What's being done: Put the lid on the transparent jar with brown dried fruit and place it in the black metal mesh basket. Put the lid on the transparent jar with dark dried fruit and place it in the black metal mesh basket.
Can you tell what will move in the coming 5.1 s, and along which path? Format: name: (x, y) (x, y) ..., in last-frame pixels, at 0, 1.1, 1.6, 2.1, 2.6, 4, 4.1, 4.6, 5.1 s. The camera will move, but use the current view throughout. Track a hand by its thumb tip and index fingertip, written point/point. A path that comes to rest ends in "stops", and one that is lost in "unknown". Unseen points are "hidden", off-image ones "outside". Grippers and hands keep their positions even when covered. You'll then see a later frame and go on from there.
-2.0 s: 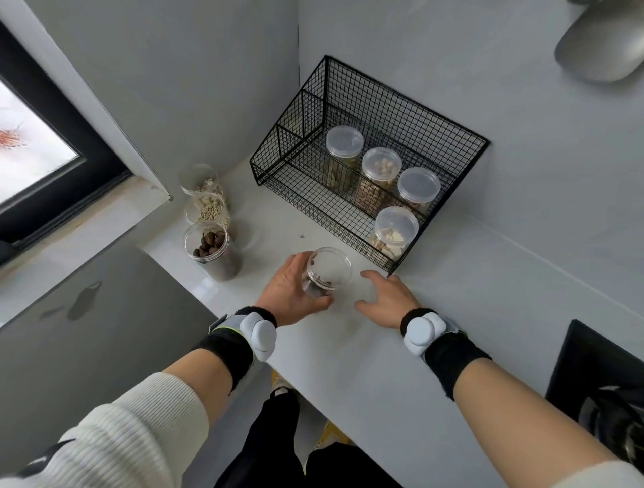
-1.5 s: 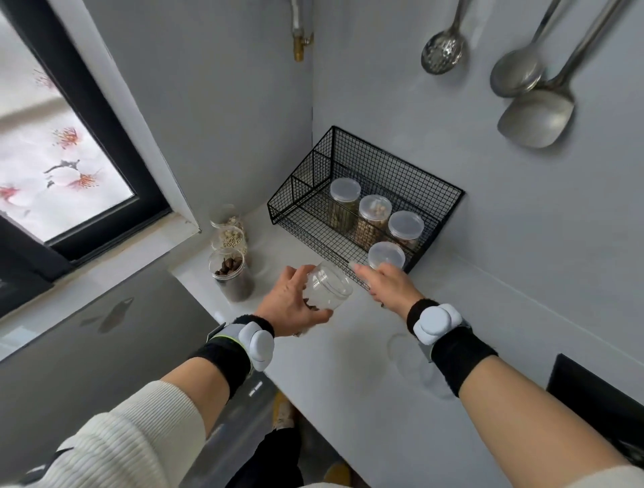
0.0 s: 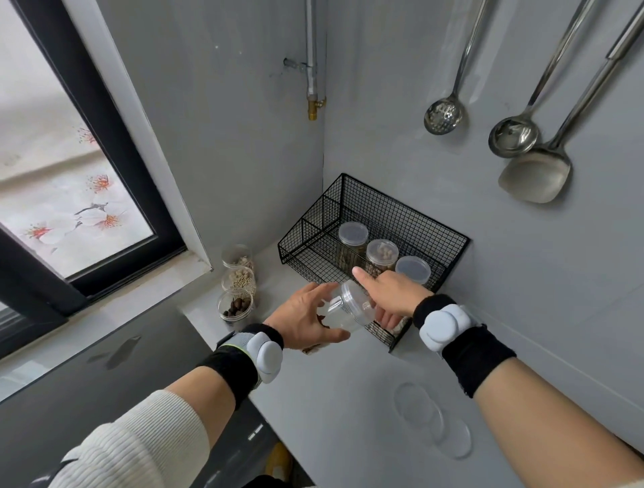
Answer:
transparent jar with brown dried fruit: (334, 316) (327, 295) (320, 290) (318, 235) (327, 201) (328, 235) stops
transparent jar with dark dried fruit: (238, 312) (238, 312) (238, 312) (238, 312) (238, 312) (238, 312) (238, 312) (242, 311) (305, 340)
clear plastic lid: (357, 302) (345, 271) (333, 263) (327, 220) (333, 183) (330, 218) stops
left hand: (348, 332)/(338, 281) (342, 302)/(335, 275) (336, 296)/(325, 273) (328, 255)/(309, 216) (323, 231)/(308, 195) (275, 262)/(256, 240) (265, 276)/(246, 253) (246, 321)/(239, 290) (316, 355)/(306, 314)
right hand: (354, 267)/(368, 299) (333, 272)/(340, 262) (313, 268)/(334, 258) (315, 231)/(326, 204) (323, 195)/(335, 175) (280, 250)/(290, 238) (270, 261)/(278, 250) (275, 297)/(285, 282) (342, 348)/(353, 332)

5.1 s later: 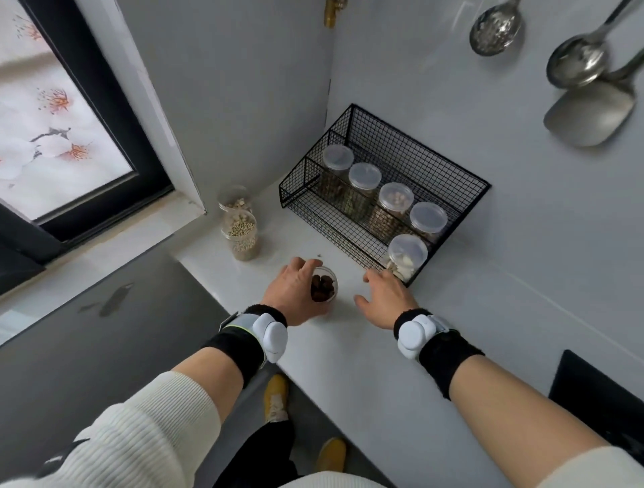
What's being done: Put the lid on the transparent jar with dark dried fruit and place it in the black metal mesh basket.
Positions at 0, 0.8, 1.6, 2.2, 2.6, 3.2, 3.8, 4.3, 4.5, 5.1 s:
transparent jar with dark dried fruit: (320, 289) (351, 310) (348, 298) (352, 287) (344, 284) (340, 273) (341, 257) (345, 249) stops
clear plastic lid: hidden (416, 344) (402, 279) (369, 266) (363, 265) (358, 258) (359, 239) (367, 233) (367, 231) (364, 235)
left hand: (332, 303)/(319, 263) (360, 334)/(339, 288) (357, 316)/(336, 270) (365, 304)/(356, 248) (359, 301)/(351, 245) (355, 291)/(348, 241) (357, 273)/(352, 225) (361, 270)/(352, 228) stops
right hand: (357, 297)/(367, 280) (406, 362)/(415, 322) (385, 283)/(408, 283) (371, 285)/(353, 239) (349, 258)/(364, 248) (346, 228)/(369, 252) (340, 242)/(358, 227) (365, 257)/(345, 214) (359, 249)/(347, 211) (348, 197)/(381, 235)

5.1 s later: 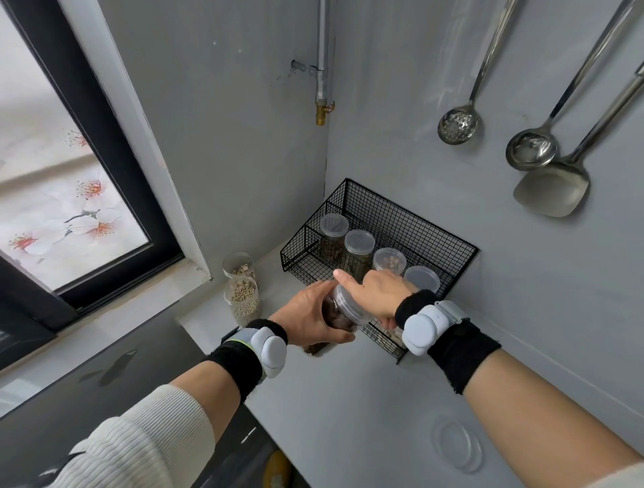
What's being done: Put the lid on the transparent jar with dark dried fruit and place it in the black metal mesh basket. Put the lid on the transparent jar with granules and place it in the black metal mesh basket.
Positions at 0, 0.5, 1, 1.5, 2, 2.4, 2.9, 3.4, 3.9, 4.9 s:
transparent jar with dark dried fruit: (334, 317) (334, 315) (334, 312) (333, 311) (363, 274) (366, 286) (363, 295) (366, 297) stops
transparent jar with granules: (243, 300) (243, 300) (243, 300) (243, 300) (243, 300) (243, 300) (243, 300) (243, 300) (247, 293) (363, 367)
clear plastic lid: (351, 304) (351, 302) (351, 299) (347, 292) (369, 257) (372, 270) (366, 283) (369, 285) stops
left hand: (353, 334)/(345, 293) (352, 332)/(344, 292) (352, 329)/(345, 290) (349, 328)/(346, 289) (376, 299)/(362, 247) (370, 309)/(355, 261) (357, 310)/(344, 270) (293, 294)/(279, 270) (259, 302)/(230, 285) (379, 385)/(358, 338)
right hand: (334, 269)/(370, 302) (333, 277)/(368, 295) (334, 273)/(355, 263) (333, 297)/(344, 283) (356, 270)/(368, 239) (361, 281)/(376, 256) (352, 288)/(377, 268) (315, 275)/(338, 259) (305, 304)/(317, 285) (422, 422)/(433, 397)

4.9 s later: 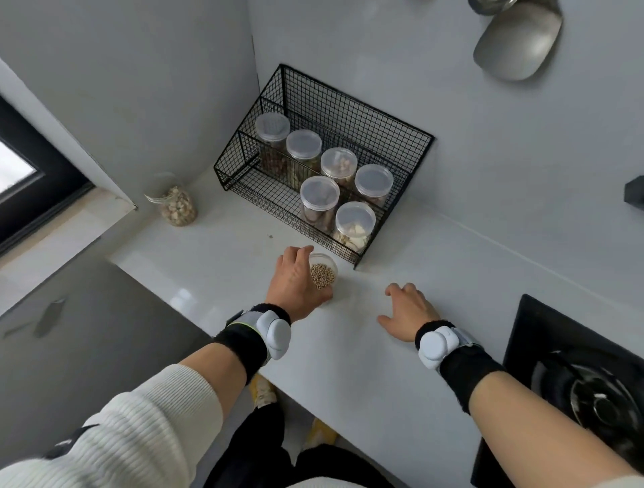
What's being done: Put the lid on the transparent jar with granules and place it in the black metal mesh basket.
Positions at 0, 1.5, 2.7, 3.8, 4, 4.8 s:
transparent jar with granules: (319, 275) (322, 251) (302, 208) (295, 205) (295, 209) (286, 209)
clear plastic lid: hidden (348, 234) (317, 194) (306, 188) (304, 194) (288, 190)
left hand: (332, 289)/(308, 248) (338, 283)/(322, 227) (315, 234)/(303, 172) (304, 227)/(293, 167) (299, 233)/(291, 174) (286, 230)/(280, 179)
right hand: (378, 316)/(388, 292) (343, 214)/(363, 227) (292, 183)/(317, 165) (282, 191)/(295, 147) (273, 176)/(300, 163) (253, 208)/(276, 174)

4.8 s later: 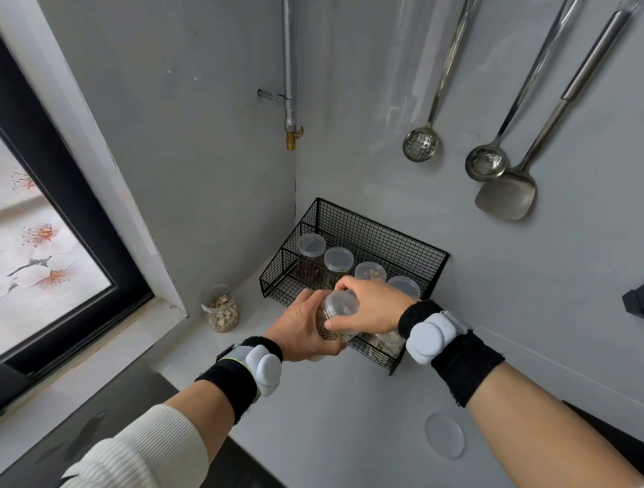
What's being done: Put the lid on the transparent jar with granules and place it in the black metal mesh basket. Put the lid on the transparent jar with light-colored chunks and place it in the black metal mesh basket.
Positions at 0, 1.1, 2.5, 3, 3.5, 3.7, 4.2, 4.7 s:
transparent jar with granules: (333, 320) (320, 292) (323, 297) stops
transparent jar with light-colored chunks: (220, 309) (220, 309) (220, 309) (223, 307) (292, 343) (322, 364) (350, 391) (349, 387)
clear plastic lid: (342, 306) (327, 277) (324, 287) stops
left hand: (346, 343)/(337, 298) (332, 316)/(306, 263) (269, 304)/(252, 278) (228, 313)/(221, 312) (297, 355)/(289, 349) (328, 380)/(319, 374) (358, 412)/(348, 403) (370, 411)/(338, 372)
right hand: (325, 326)/(335, 294) (318, 288)/(316, 258) (293, 284)/(317, 272) (288, 302)/(307, 297) (334, 347)/(349, 341) (366, 373)/(380, 369) (425, 458)/(431, 412) (432, 449)/(421, 410)

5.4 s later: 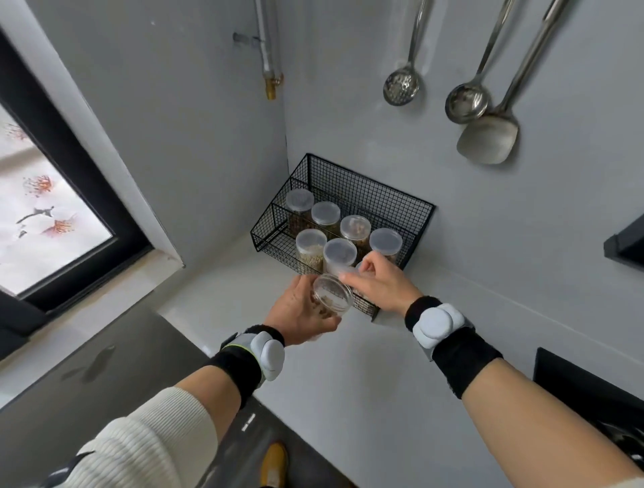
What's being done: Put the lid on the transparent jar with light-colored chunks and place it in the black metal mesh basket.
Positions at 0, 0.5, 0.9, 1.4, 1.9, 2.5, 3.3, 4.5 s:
transparent jar with light-colored chunks: (327, 298) (313, 272) (307, 262) (308, 250) (306, 239) (295, 235) (264, 237) (270, 227)
clear plastic lid: (343, 281) (324, 263) (323, 257) (323, 247) (321, 237) (310, 233) (274, 231) (277, 221)
left hand: (339, 317)/(321, 279) (328, 292)/(315, 249) (325, 283)/(315, 241) (324, 269)/(316, 229) (322, 260)/(313, 222) (312, 257)/(304, 221) (284, 253)/(271, 225) (281, 245)/(264, 218)
right hand: (339, 273)/(362, 275) (321, 278)/(310, 241) (306, 232)/(336, 253) (304, 227)/(326, 224) (301, 210)/(328, 222) (291, 208)/(324, 232) (266, 245)/(275, 219) (265, 226)/(286, 220)

